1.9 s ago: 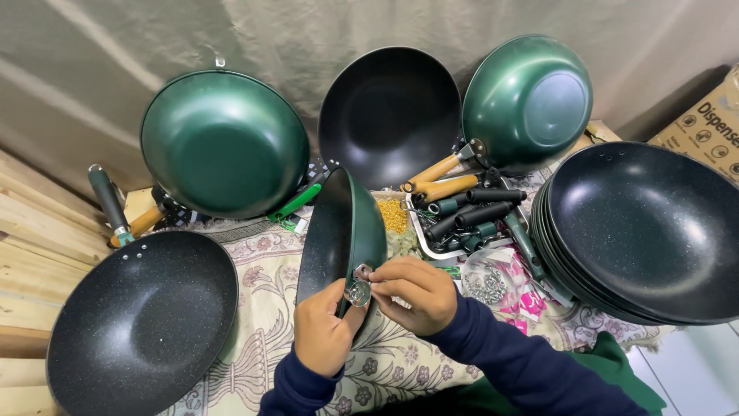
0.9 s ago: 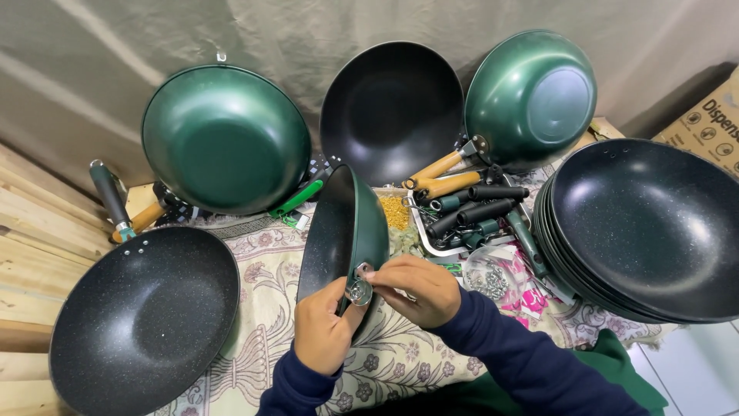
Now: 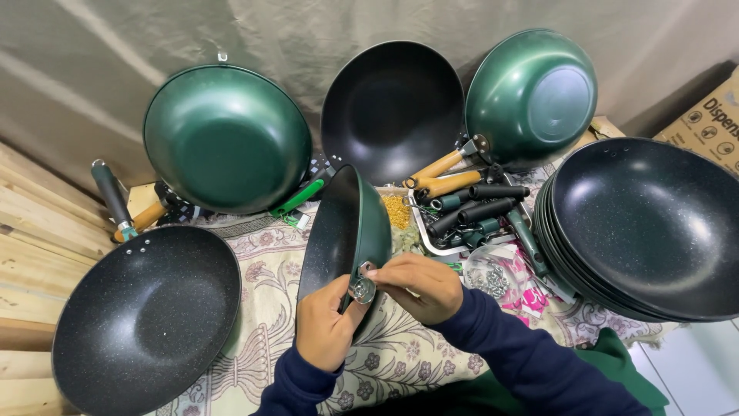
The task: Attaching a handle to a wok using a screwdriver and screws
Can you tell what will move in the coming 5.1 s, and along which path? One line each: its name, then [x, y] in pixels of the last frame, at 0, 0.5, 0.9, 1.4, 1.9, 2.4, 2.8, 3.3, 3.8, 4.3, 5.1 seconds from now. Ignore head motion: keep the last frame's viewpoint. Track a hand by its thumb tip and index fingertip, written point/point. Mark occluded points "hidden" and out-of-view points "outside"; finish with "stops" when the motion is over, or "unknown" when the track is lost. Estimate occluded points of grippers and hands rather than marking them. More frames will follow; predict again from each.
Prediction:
left hand: [369, 291]/[373, 281] [367, 291]/[371, 270] [365, 292]/[367, 270] [365, 292]/[367, 272] [365, 292]/[368, 282] [367, 292]/[370, 286] [368, 294]/[369, 292] stops
right hand: [377, 283]/[373, 273] [375, 285]/[375, 274] [363, 299]/[372, 275] [366, 295]/[371, 277] [371, 285]/[370, 278] [379, 285]/[372, 281] [375, 286]/[374, 278] stops

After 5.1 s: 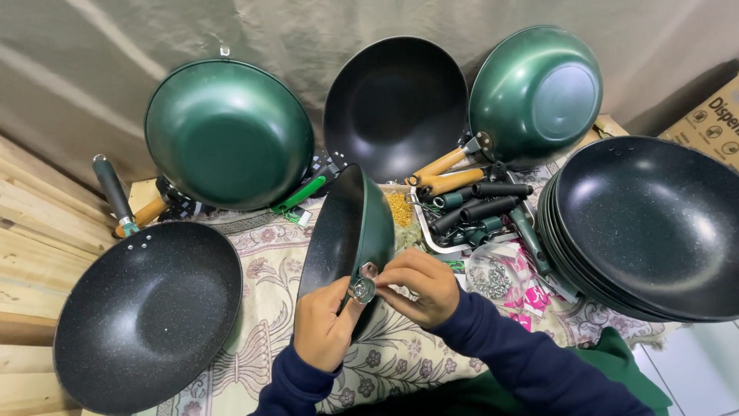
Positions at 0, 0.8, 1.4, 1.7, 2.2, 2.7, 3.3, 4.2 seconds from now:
green wok with black speckled interior and bare metal handle bracket: [346, 247] [346, 245] [346, 246] [346, 245] [346, 246] [348, 258] [350, 282] [332, 283]
left hand: [365, 291]/[370, 293] [364, 294]/[372, 277] [362, 293]/[370, 267] [364, 291]/[371, 266] [367, 291]/[374, 268] [377, 299]/[380, 280] [417, 322]/[420, 288] [429, 297]/[419, 271]
right hand: [373, 287]/[374, 279] [375, 288]/[375, 281] [376, 287]/[377, 278] [376, 284]/[375, 278] [378, 288]/[377, 281] [400, 249]/[399, 260] [421, 253]/[435, 255] [445, 236]/[443, 233]

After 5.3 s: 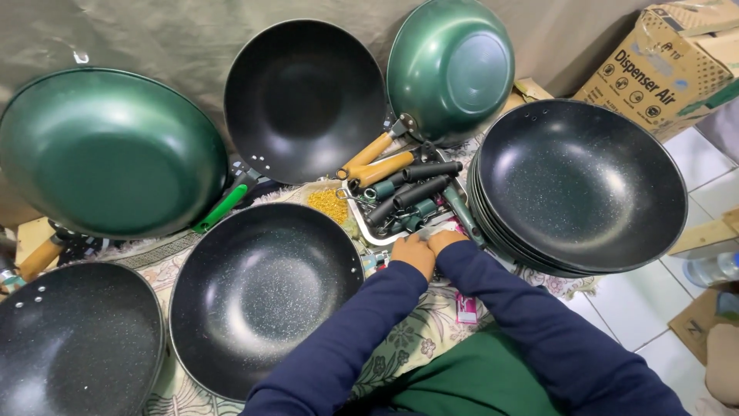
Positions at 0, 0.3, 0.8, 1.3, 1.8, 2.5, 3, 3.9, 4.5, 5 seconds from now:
left hand: [426, 258]/[426, 261] [430, 261]/[431, 257] [358, 245]/[369, 246] [346, 253]/[351, 253] [353, 257]/[354, 258] [351, 262]/[350, 259] [351, 264]/[351, 260] [365, 249]/[365, 243] [418, 262]/[419, 262] [417, 262]/[418, 263]
right hand: [437, 251]/[434, 253] [436, 248]/[436, 249] [379, 248]/[377, 243] [347, 253]/[347, 242] [351, 262]/[353, 255] [362, 256]/[359, 255] [362, 255]/[360, 253] [400, 234]/[397, 226] [424, 255]/[424, 250] [428, 249]/[427, 250]

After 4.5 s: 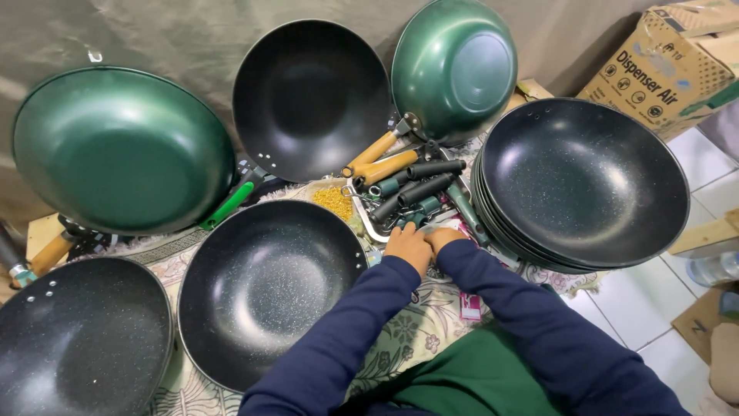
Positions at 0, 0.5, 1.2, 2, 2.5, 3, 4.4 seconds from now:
small silver nut: hidden hidden [393, 237] [357, 237] [357, 240] [358, 243] hidden
left hand: [421, 256]/[422, 256] [420, 255]/[421, 257] [386, 249]/[385, 242] [356, 239]/[355, 241] [355, 241]/[354, 243] [359, 242]/[356, 240] [342, 285]/[324, 237]
right hand: [427, 250]/[426, 246] [430, 244]/[429, 246] [398, 235]/[397, 230] [360, 237]/[362, 231] [360, 239]/[359, 234] [360, 243]/[358, 236] [367, 222]/[368, 211]

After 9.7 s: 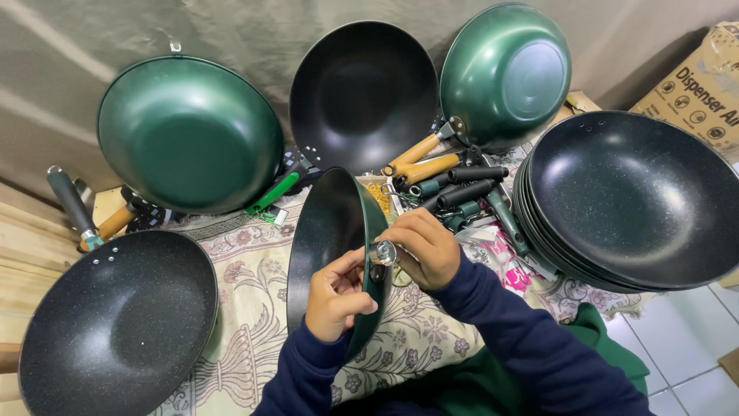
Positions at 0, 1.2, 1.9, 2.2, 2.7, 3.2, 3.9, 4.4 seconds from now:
green wok with black speckled interior and bare metal handle bracket: [339, 263] [340, 264] [341, 264] [344, 263] [345, 275] [329, 277] [314, 282] [314, 282]
small silver screw: hidden hidden hidden hidden hidden [408, 247] [398, 241] [391, 237]
left hand: [376, 307]/[384, 251] [377, 309]/[385, 253] [376, 306]/[385, 249] [391, 304]/[393, 250] [421, 298]/[414, 249] [423, 289]/[411, 252] [445, 268]/[442, 243] [469, 266]/[466, 267]
right hand: [388, 245]/[382, 237] [389, 249]/[383, 242] [388, 245]/[385, 244] [399, 229]/[389, 225] [421, 242]/[409, 230] [411, 247]/[405, 228] [454, 230]/[444, 219] [469, 255]/[468, 255]

